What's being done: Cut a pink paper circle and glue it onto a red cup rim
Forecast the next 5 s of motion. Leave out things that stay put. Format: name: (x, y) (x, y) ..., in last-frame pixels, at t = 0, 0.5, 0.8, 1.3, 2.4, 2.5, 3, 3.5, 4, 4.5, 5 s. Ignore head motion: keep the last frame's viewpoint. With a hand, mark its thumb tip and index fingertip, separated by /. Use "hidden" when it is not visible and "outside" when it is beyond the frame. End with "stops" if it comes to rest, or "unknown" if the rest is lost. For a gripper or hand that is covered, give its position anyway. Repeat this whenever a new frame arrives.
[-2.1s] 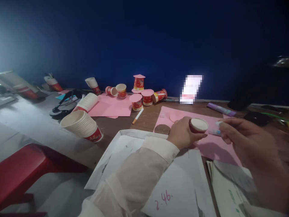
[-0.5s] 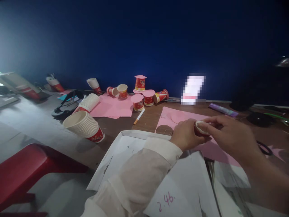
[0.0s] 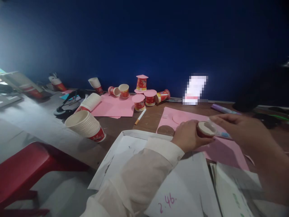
right hand: (212, 117)/(213, 120) (202, 116)/(208, 122) (199, 117)/(206, 122) (201, 121)/(205, 124) (200, 119)/(205, 124) (200, 118)/(205, 123) (204, 114)/(210, 119) (200, 115)/(206, 120) (204, 110)/(210, 116) (199, 119)/(204, 122) (202, 124)/(204, 128)

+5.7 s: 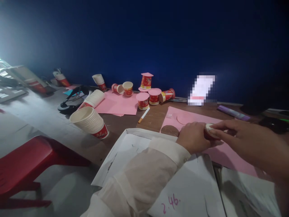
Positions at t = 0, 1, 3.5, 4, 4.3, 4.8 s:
short red paper cup: (212, 132) (213, 132) (207, 138) stops
pink paper circle: (185, 119) (185, 119) (220, 110) (229, 120) (227, 118) (219, 123)
left hand: (224, 142)/(212, 136) (225, 142)/(210, 136) (204, 113)/(212, 113) (223, 127)/(231, 128) (209, 118)/(212, 111) (220, 121)/(204, 127)
right hand: (210, 127)/(210, 130) (212, 126)/(212, 127) (262, 121)/(251, 119) (246, 122)/(238, 117) (247, 122)/(240, 115) (239, 123)/(232, 117)

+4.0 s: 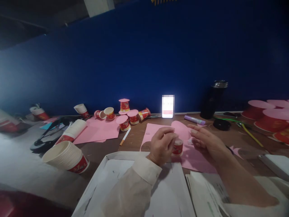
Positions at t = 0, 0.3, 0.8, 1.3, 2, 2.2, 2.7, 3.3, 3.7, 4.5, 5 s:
pink paper circle: (181, 130) (181, 128) (175, 133) (177, 138) (176, 140) (176, 140) (175, 141) (174, 142) (174, 141) (170, 140) (170, 140)
left hand: (174, 137)/(179, 137) (166, 132)/(167, 126) (173, 133)/(168, 139) (174, 135)/(168, 142) (173, 137)/(168, 142) (172, 137)/(168, 142) (173, 137)/(169, 142) (173, 137)/(169, 142) (171, 135)/(166, 135) (175, 136)/(175, 132) (174, 136)/(175, 132)
right hand: (189, 130)/(188, 126) (190, 129)/(189, 124) (185, 132)/(185, 127) (182, 133)/(182, 131) (181, 135)/(181, 133) (180, 135)/(180, 133) (180, 136)/(181, 135) (180, 136)/(181, 136) (182, 133)/(182, 134) (179, 136)/(176, 134) (178, 136)/(175, 132)

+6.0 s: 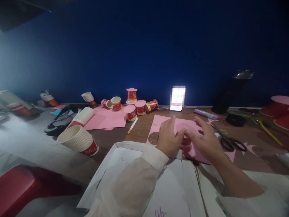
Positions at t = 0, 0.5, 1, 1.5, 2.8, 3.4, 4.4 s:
short red paper cup: (185, 140) (185, 140) (185, 140) (185, 140) (185, 140) (185, 140) (191, 122)
left hand: (186, 129)/(176, 116) (184, 129)/(174, 118) (183, 128)/(174, 118) (185, 129)/(183, 121) (183, 130)/(182, 121) (186, 129)/(185, 123) (176, 123)/(178, 117)
right hand: (186, 129)/(194, 117) (186, 131)/(191, 118) (185, 130)/(191, 118) (182, 141)/(192, 117) (180, 141)/(190, 120) (180, 142)/(186, 125) (187, 134)/(191, 117)

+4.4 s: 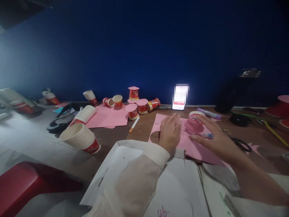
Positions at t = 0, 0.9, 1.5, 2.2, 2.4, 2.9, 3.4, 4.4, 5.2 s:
short red paper cup: (195, 121) (195, 123) (190, 127) (182, 134) stops
pink paper circle: (194, 127) (194, 130) (189, 128) (183, 124) (184, 125) stops
left hand: (179, 122)/(181, 116) (173, 123)/(170, 119) (180, 123)/(171, 115) (193, 139)/(172, 115) (194, 135)/(172, 113) (178, 122)/(171, 115) (178, 122)/(172, 115) (182, 125)/(174, 115) (182, 126)/(175, 114)
right hand: (190, 133)/(194, 116) (199, 112)/(199, 110) unknown

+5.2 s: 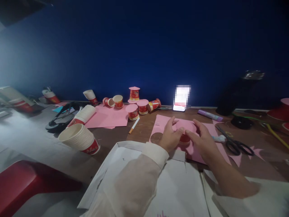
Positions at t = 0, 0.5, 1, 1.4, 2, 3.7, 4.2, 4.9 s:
left hand: (183, 128)/(176, 116) (182, 125)/(177, 112) (183, 125)/(182, 113) (183, 125)/(181, 114) (183, 126)/(183, 115) (187, 130)/(185, 117) unknown
right hand: (186, 129)/(192, 119) (189, 127)/(197, 112) (183, 127)/(190, 113) (183, 128)/(192, 113) stops

